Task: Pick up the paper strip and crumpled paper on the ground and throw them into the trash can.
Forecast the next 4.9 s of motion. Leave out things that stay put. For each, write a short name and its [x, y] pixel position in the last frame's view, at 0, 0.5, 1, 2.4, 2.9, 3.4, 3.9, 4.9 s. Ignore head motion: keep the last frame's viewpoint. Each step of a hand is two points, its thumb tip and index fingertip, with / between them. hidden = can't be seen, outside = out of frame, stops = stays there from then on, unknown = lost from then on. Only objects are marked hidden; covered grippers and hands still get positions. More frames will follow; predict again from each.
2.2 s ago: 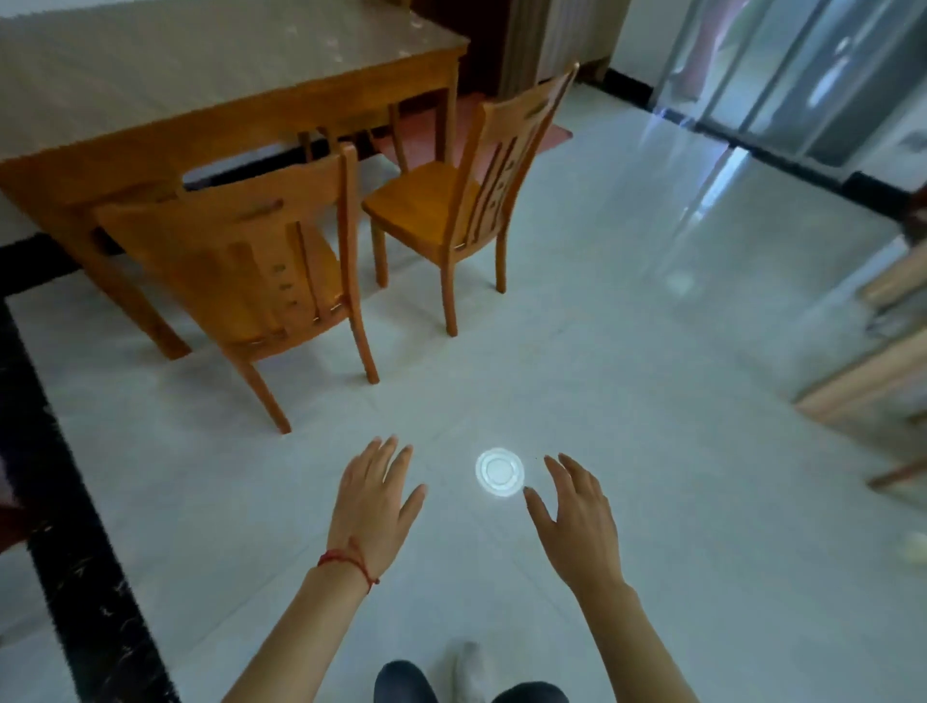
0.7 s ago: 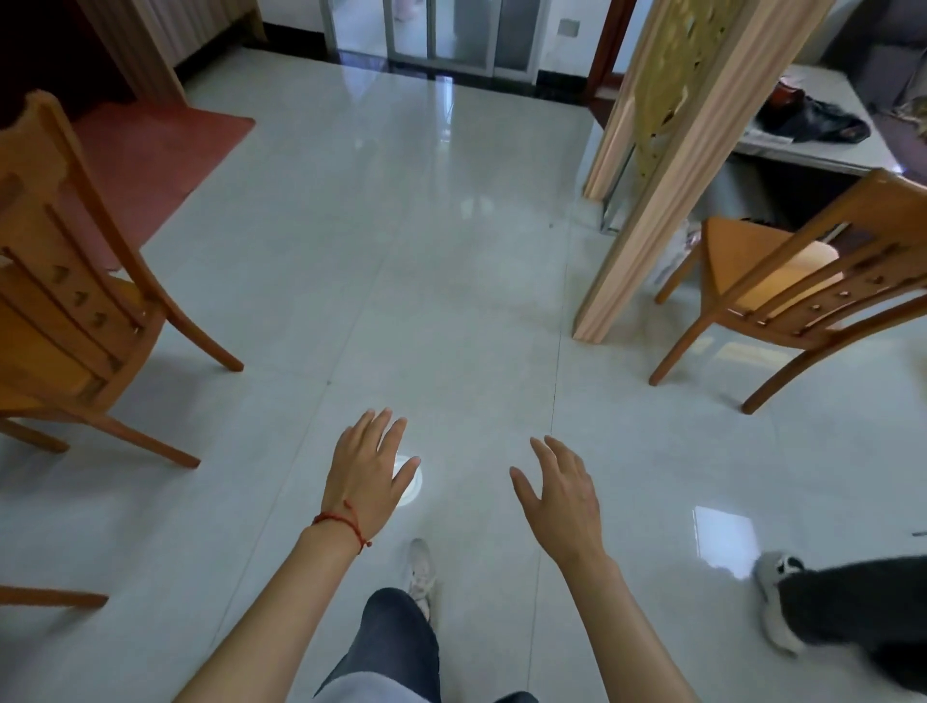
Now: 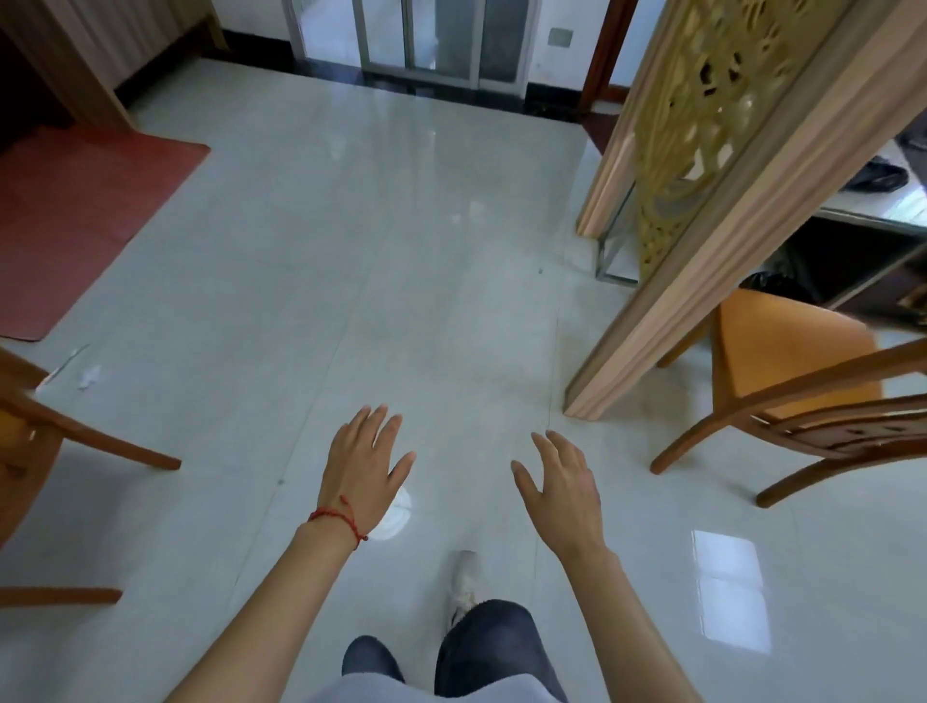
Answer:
left hand: [412, 436]/[391, 436] [440, 279]/[415, 292] [402, 155]/[389, 182] [164, 99]/[167, 140] [44, 80]/[56, 124] outside outside outside
right hand: [516, 462]/[536, 434] [523, 302]/[535, 283] [473, 173]/[484, 163] [211, 82]/[205, 85] [103, 66]/[97, 64] outside outside outside

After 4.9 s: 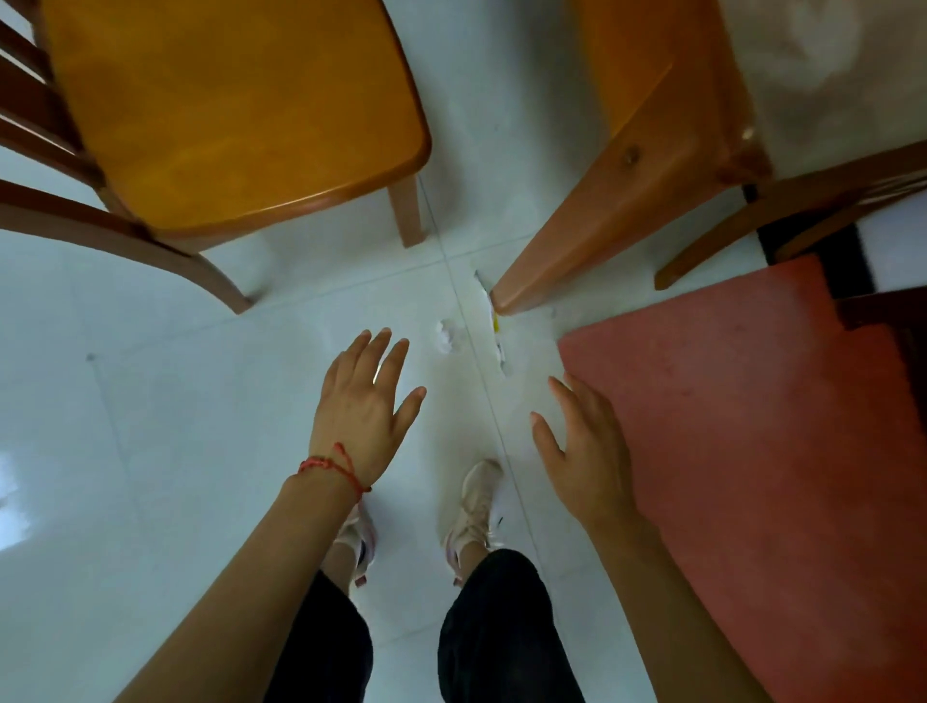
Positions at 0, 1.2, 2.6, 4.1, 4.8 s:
long white paper strip: [494, 322] [494, 322] [483, 332] [379, 401] outside
crumpled white paper: [446, 336] [443, 337] [437, 347] [259, 426] outside
left hand: [421, 387]/[399, 352] [454, 331]/[435, 320] [435, 343]/[433, 342] [222, 433]/[215, 414] outside
right hand: [534, 413]/[551, 385] [496, 351]/[507, 335] [487, 341]/[485, 350] [403, 439]/[400, 459] outside

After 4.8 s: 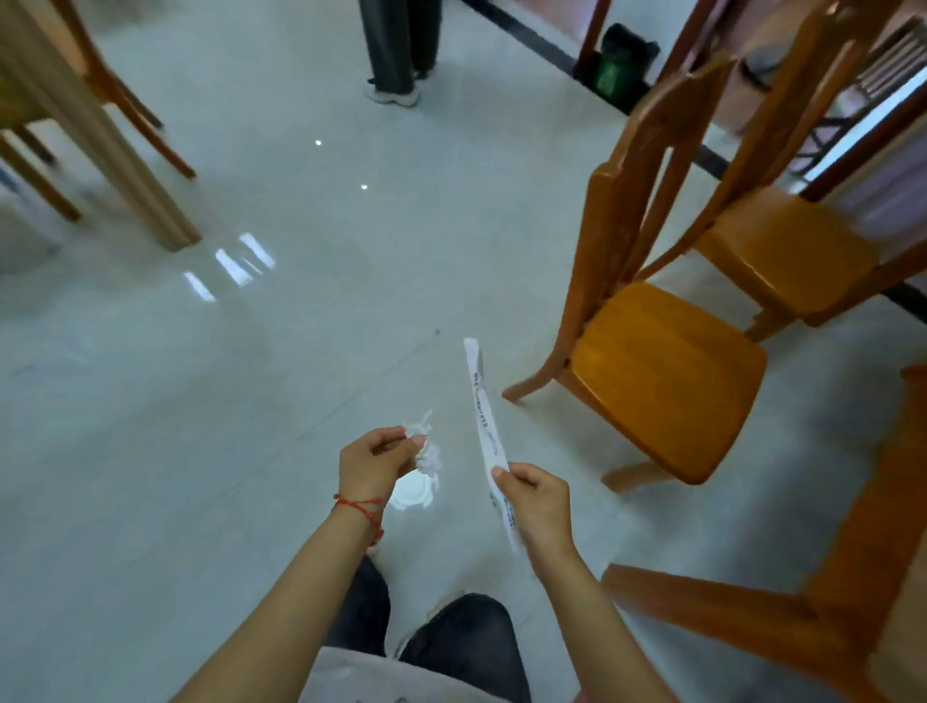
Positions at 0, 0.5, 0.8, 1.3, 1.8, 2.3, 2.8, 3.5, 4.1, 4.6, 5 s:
long white paper strip: [491, 442] [268, 396] [188, 348] [145, 235] [133, 121] [151, 74] [278, 106] [432, 54] outside outside outside
crumpled white paper: [423, 446] [168, 440] [58, 405] [30, 286] [40, 150] [84, 72] [226, 83] [384, 47] outside outside outside
left hand: [421, 441]/[413, 431] [164, 439]/[158, 436] [48, 403]/[46, 401] [23, 285]/[18, 284] [33, 144]/[28, 144] [80, 64]/[84, 62] [221, 73]/[227, 74] [384, 39]/[385, 37] outside outside outside
right hand: [494, 471]/[487, 472] [283, 423]/[274, 431] [195, 370]/[201, 386] [151, 254]/[160, 273] [142, 143]/[144, 147] [156, 97]/[148, 98] [272, 128]/[275, 134] [428, 78]/[427, 77] [525, 17]/[525, 23] outside outside

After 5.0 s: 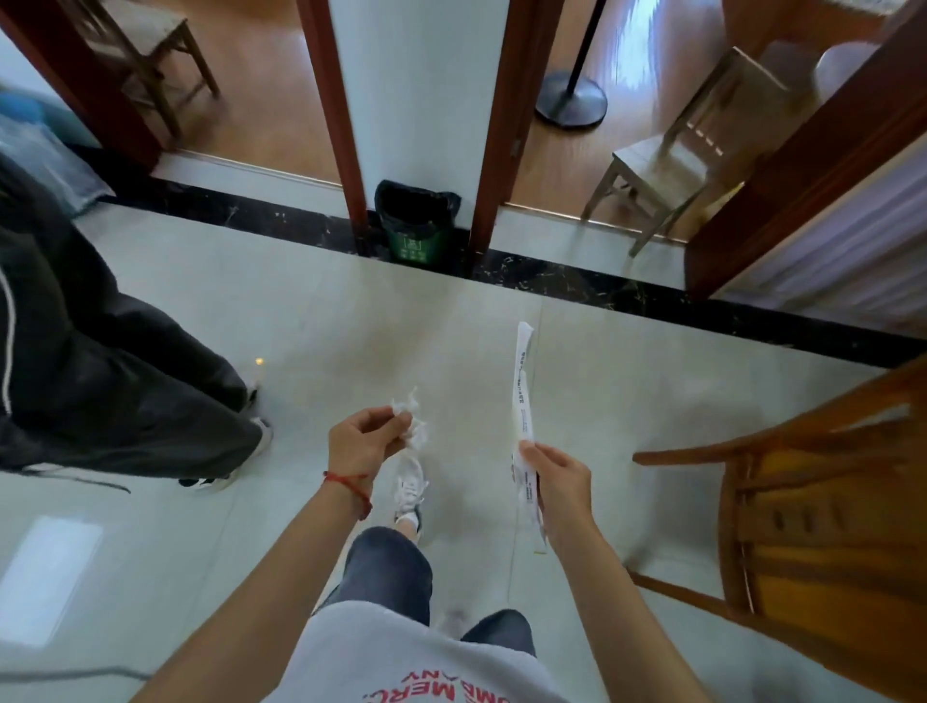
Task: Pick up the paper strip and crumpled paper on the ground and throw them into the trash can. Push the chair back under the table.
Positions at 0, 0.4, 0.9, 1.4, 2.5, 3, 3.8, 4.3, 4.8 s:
long white paper strip: [524, 431] [492, 307] [473, 219] [465, 201] [430, 219] stops
crumpled white paper: [411, 422] [390, 304] [393, 228] [403, 214] [399, 233] [410, 221] [413, 208] stops
left hand: [407, 418]/[402, 411] [385, 257]/[382, 256] [393, 153]/[386, 159] [405, 141]/[399, 150] [399, 176]/[395, 184] [408, 169]/[403, 176] [408, 151]/[406, 156] [434, 102]/[425, 97] [461, 59]/[458, 48]
right hand: [519, 446]/[515, 448] [478, 280]/[477, 286] [472, 174]/[467, 181] [463, 149]/[459, 152] [443, 187]/[440, 185] [451, 185]/[448, 188] [457, 158]/[453, 159] [477, 109]/[483, 108] [518, 98]/[531, 95]

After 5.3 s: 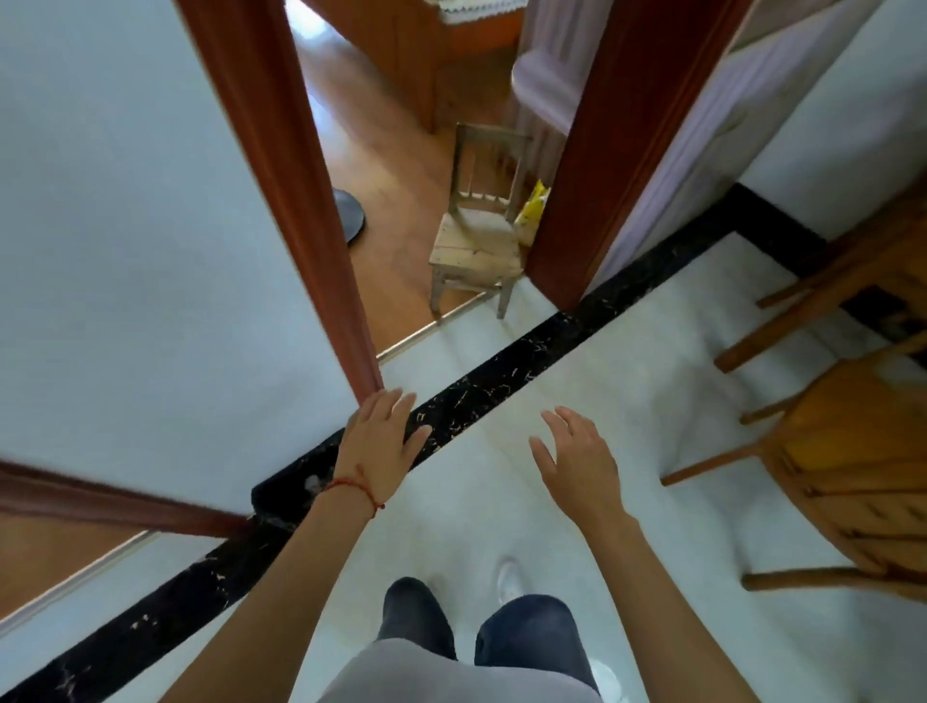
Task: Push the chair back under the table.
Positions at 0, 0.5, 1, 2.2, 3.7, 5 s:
wooden dining chair: [860, 464] [860, 464] [860, 464] [873, 486] [892, 468] [924, 410]
left hand: [426, 422]/[409, 396] [653, 487]/[628, 447] outside outside outside outside
right hand: [535, 444]/[548, 422] [762, 561]/[783, 539] outside outside outside outside

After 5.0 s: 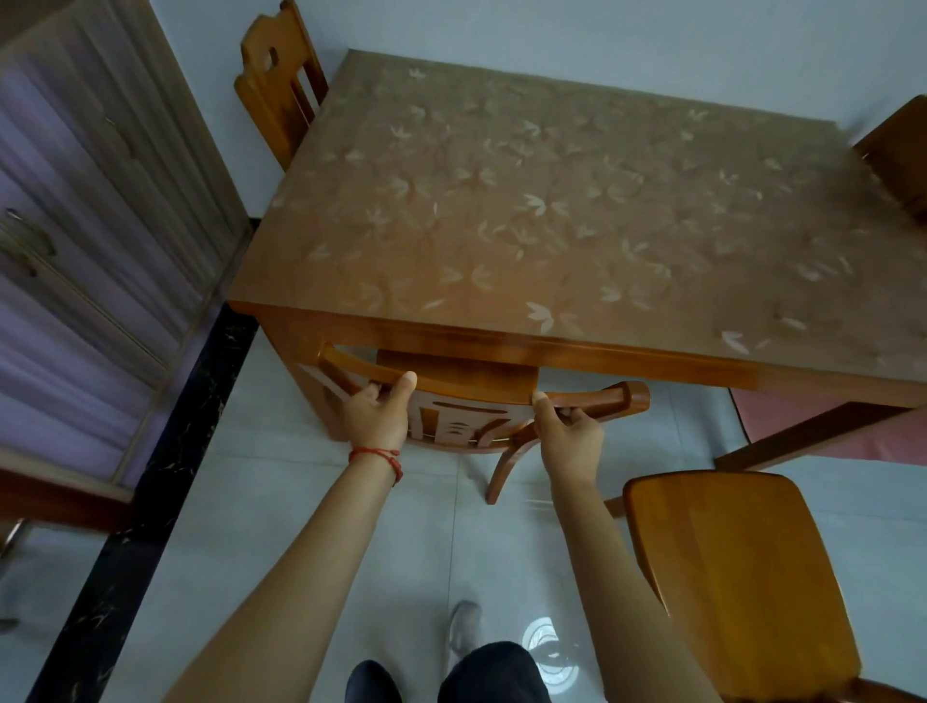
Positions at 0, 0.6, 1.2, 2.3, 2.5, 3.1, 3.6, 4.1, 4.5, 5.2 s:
wooden dining chair: [458, 403] [483, 353] [484, 359] [448, 356] stops
left hand: [413, 369]/[410, 384] [430, 327]/[432, 344] [428, 326]/[431, 346] [559, 612]/[561, 537] outside/[653, 634] outside outside outside outside outside
right hand: [538, 393]/[533, 413] [549, 342]/[546, 364] [546, 342]/[546, 365] [652, 693]/[708, 668] outside outside unknown

